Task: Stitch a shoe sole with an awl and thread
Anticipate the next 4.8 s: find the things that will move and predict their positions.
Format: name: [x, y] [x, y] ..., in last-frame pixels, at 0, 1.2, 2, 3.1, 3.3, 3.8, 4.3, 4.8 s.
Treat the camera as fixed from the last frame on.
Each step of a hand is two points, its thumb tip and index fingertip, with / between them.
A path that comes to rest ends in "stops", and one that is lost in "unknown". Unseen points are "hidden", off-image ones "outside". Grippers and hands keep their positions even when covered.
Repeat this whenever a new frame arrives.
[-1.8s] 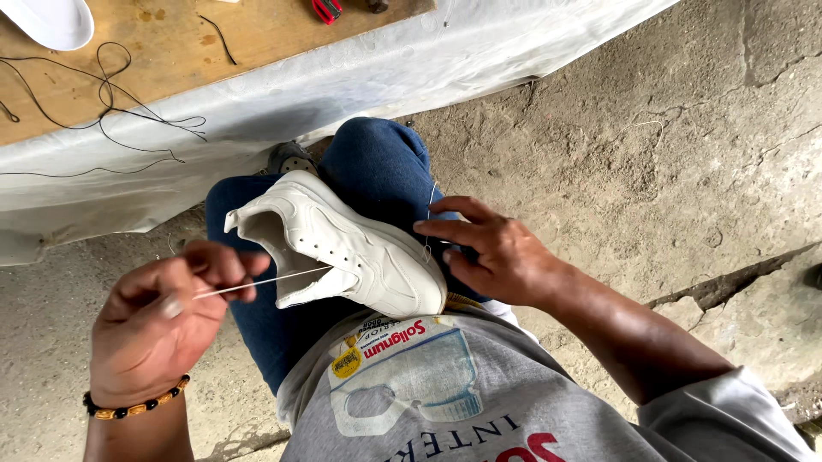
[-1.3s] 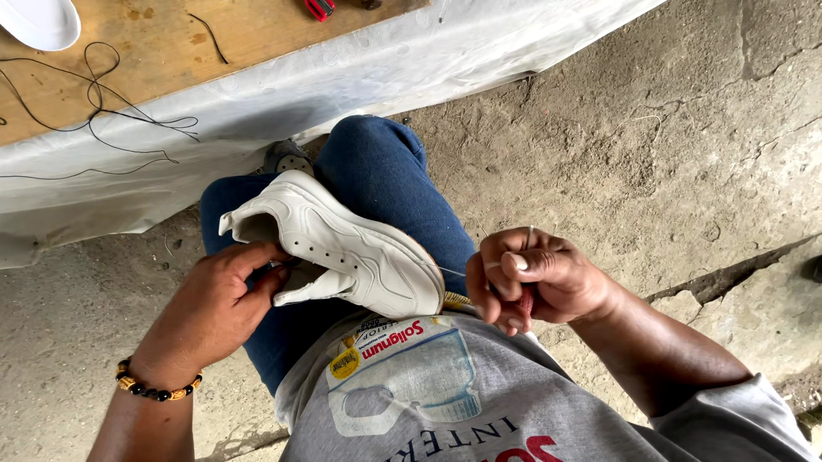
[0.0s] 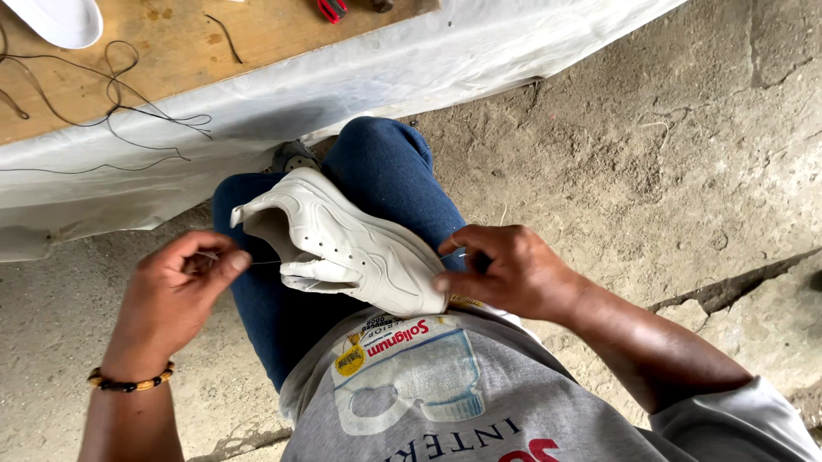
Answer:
white sneaker: [342, 246] [309, 277] [321, 269] [319, 271] [318, 273] [317, 270] [333, 261] [329, 263]
red-handled awl: [475, 261] [419, 283] [453, 284] [429, 287] [432, 281] [440, 265] [447, 250] [447, 250]
white thread: [263, 263] [386, 249] [403, 261] [403, 261] [403, 261] [403, 261] [320, 277] [237, 294]
left hand: [252, 273]/[245, 265] [342, 343]/[348, 257] [377, 323]/[385, 328] [372, 323]/[385, 327] [371, 327]/[385, 330] [371, 324]/[387, 326] [318, 294]/[310, 283] [216, 318]/[220, 310]
right hand: [438, 286]/[451, 251] [400, 322]/[385, 258] [437, 286]/[412, 272] [430, 286]/[432, 289] [427, 292]/[434, 290] [413, 303]/[406, 290] [436, 264]/[429, 255] [441, 263]/[427, 257]

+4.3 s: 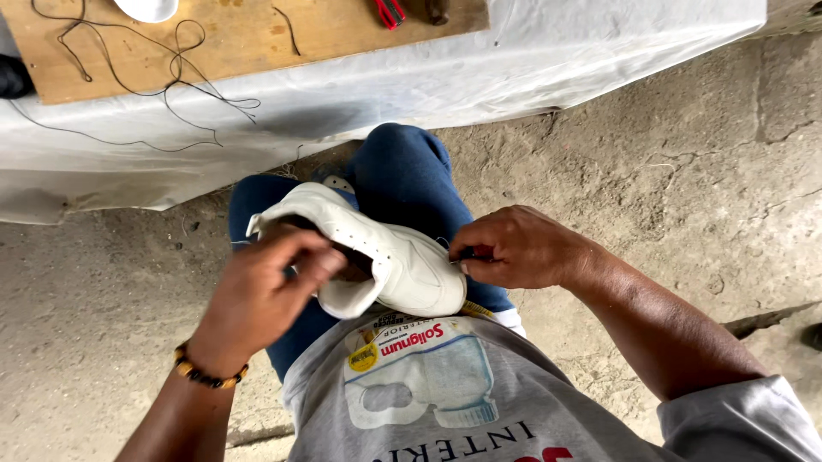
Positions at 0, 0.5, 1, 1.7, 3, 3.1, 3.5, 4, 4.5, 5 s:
red-handled awl: [473, 254] [471, 254] [471, 255] [455, 267] [503, 279] [514, 269] [475, 273] [477, 266] [486, 250] [492, 260]
white thread: [348, 266] [264, 273] [318, 254] [440, 246] [460, 259] [466, 253] [452, 260] [268, 247] [272, 258] [461, 257]
left hand: [347, 280]/[337, 271] [240, 294]/[244, 287] [306, 255]/[313, 244] [363, 268]/[361, 281] [364, 278]/[351, 292] [366, 276]/[351, 290] [339, 282]/[323, 298] [189, 234]/[184, 264] [247, 243]/[246, 225] [250, 253]/[249, 239]
right hand: [461, 266]/[454, 257] [465, 266]/[450, 259] [460, 266]/[451, 256] [456, 273]/[461, 268] [483, 257]/[475, 272] [505, 239]/[486, 257] [443, 310]/[459, 264] [454, 283]/[463, 261] [473, 264]/[458, 247] [485, 265]/[471, 252]

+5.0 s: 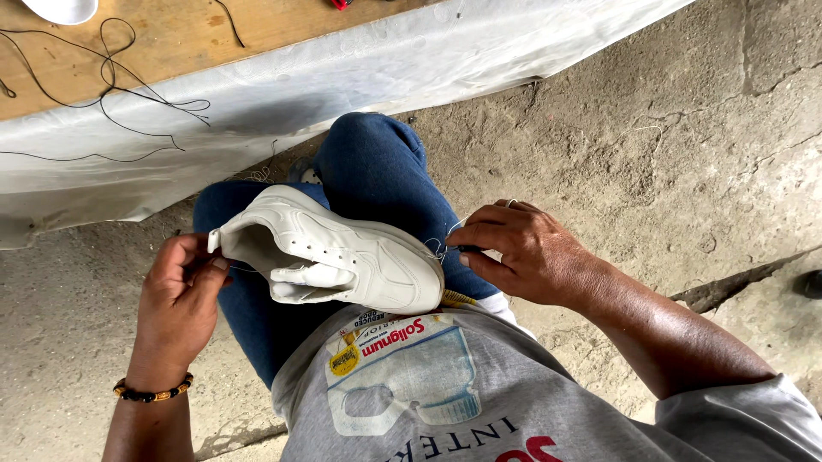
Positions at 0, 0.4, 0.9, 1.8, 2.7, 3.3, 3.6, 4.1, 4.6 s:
red-handled awl: [470, 249] [526, 240] [464, 244] [480, 255] [448, 260] [496, 257] [472, 275] [495, 259] [481, 278]
white thread: [439, 248] [444, 237] [233, 292] [449, 247] [261, 254] [431, 234] [433, 244] [456, 255] [435, 257]
left hand: [220, 263]/[217, 249] [227, 269]/[234, 264] [203, 303]/[207, 302] [267, 267]/[269, 255] [236, 257]/[186, 302] [302, 281]/[277, 284] [324, 302]/[336, 288] [374, 301]/[364, 310] [382, 296]/[381, 310]
right hand: [463, 255]/[448, 243] [524, 245]/[489, 236] [451, 242]/[421, 223] [445, 281]/[434, 234] [423, 284]/[451, 265] [461, 262]/[467, 233] [436, 300]/[437, 254] [486, 260]/[480, 260] [465, 283]/[440, 263]

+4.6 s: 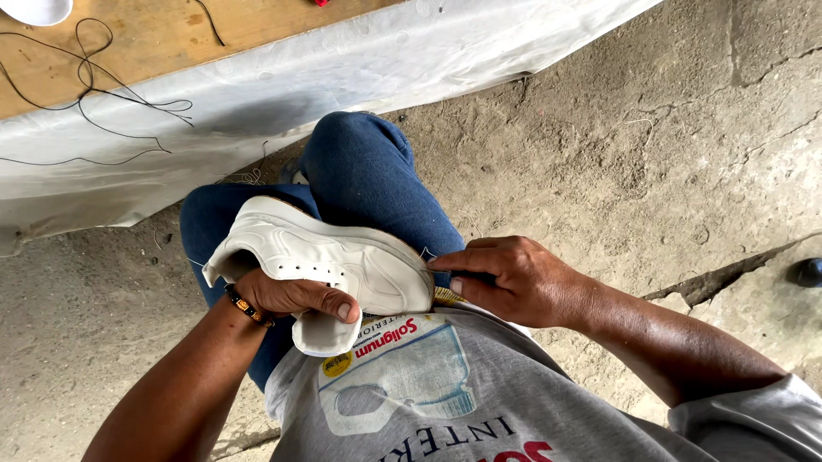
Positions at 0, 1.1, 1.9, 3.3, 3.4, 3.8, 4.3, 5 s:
white sneaker: [324, 258] [322, 259] [319, 260] [304, 249] [303, 249] [311, 249] [340, 249] [333, 248]
red-handled awl: [470, 275] hidden hidden [443, 236] [443, 236] [443, 236] [447, 250] [450, 244]
white thread: [426, 254] [426, 254] hidden [245, 305] [269, 306] [192, 273] [206, 269] [429, 240]
left hand: [372, 296]/[371, 309] [369, 307]/[370, 315] [366, 312]/[368, 313] [204, 311]/[217, 313] [208, 334]/[218, 336] [321, 272]/[322, 271] [333, 248]/[335, 246] [309, 251]/[315, 248]
right hand: [454, 280]/[429, 261] [437, 276]/[440, 280] [429, 286]/[428, 274] [355, 310]/[334, 309] [359, 312]/[334, 313] [347, 328]/[322, 333] [440, 259]/[455, 249] [429, 256]/[457, 243]

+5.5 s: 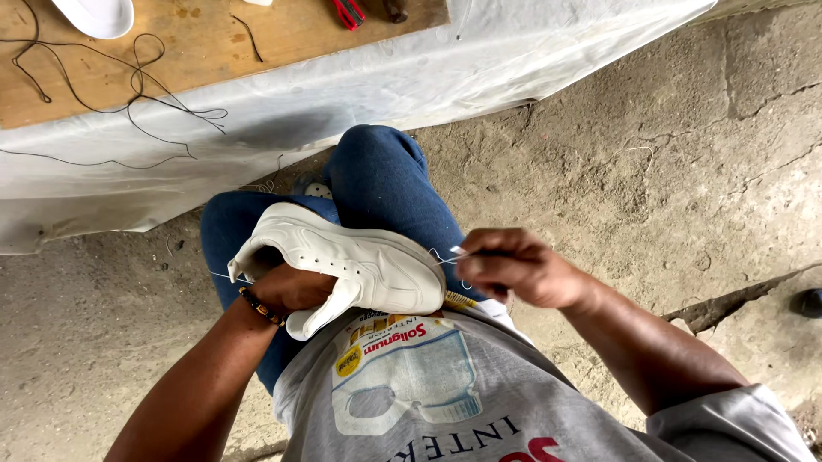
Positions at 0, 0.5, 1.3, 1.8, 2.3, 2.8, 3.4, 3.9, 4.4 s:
red-handled awl: [491, 267] [462, 271] [474, 256] [482, 264] [482, 265] [484, 267] [520, 275] [502, 258] [476, 255]
white thread: [444, 258] [445, 261] [444, 263] [454, 271] [453, 272] [454, 272] [464, 260] [260, 294] [446, 260]
left hand: [311, 265]/[323, 261] [271, 280]/[292, 275] [209, 284]/[208, 287] [211, 277]/[209, 286] [212, 276]/[209, 286] [212, 273]/[207, 284] [207, 274]/[206, 283] [199, 310]/[215, 316] [258, 280]/[273, 265]
right hand: [466, 267]/[457, 274] [430, 304]/[448, 268] [458, 271]/[443, 255] [470, 270]/[458, 259] [469, 271]/[456, 259] [472, 272]/[459, 261] [504, 272]/[489, 278] [485, 252]/[460, 255] [454, 263]/[454, 263]

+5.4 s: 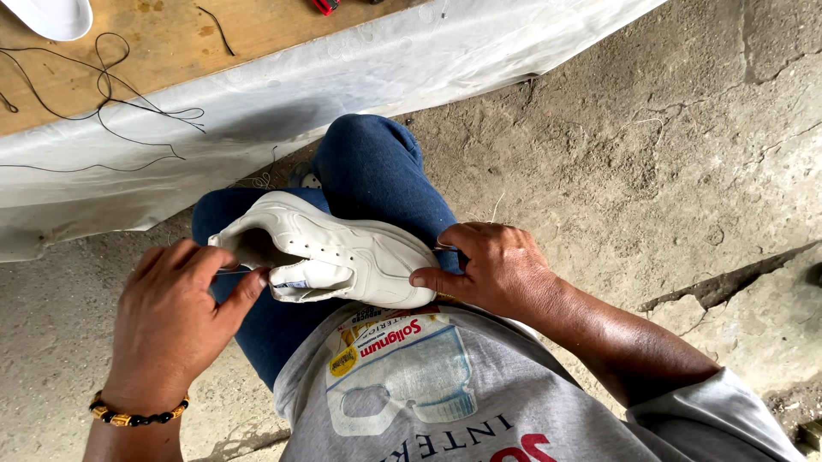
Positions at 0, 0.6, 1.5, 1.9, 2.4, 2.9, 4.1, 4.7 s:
red-handled awl: [452, 253] [446, 256] [491, 228] [485, 242] [467, 252] [472, 256] [478, 265] [444, 261]
white thread: [244, 269] [253, 261] [444, 245] [428, 221] [410, 226] [415, 235] [425, 227] [425, 227]
left hand: [258, 280]/[231, 266] [218, 267]/[162, 314] [285, 244]/[270, 228] [313, 274]/[279, 263] [315, 288]/[336, 275] [374, 311]/[383, 310] [384, 293]/[401, 297] [379, 293]/[397, 294]
right hand: [417, 279]/[447, 247] [416, 279]/[452, 262] [461, 229]/[462, 240] [455, 250]/[461, 240] [430, 276]/[430, 237] [437, 279]/[433, 234] [460, 266]/[434, 251] [452, 262]/[437, 261]

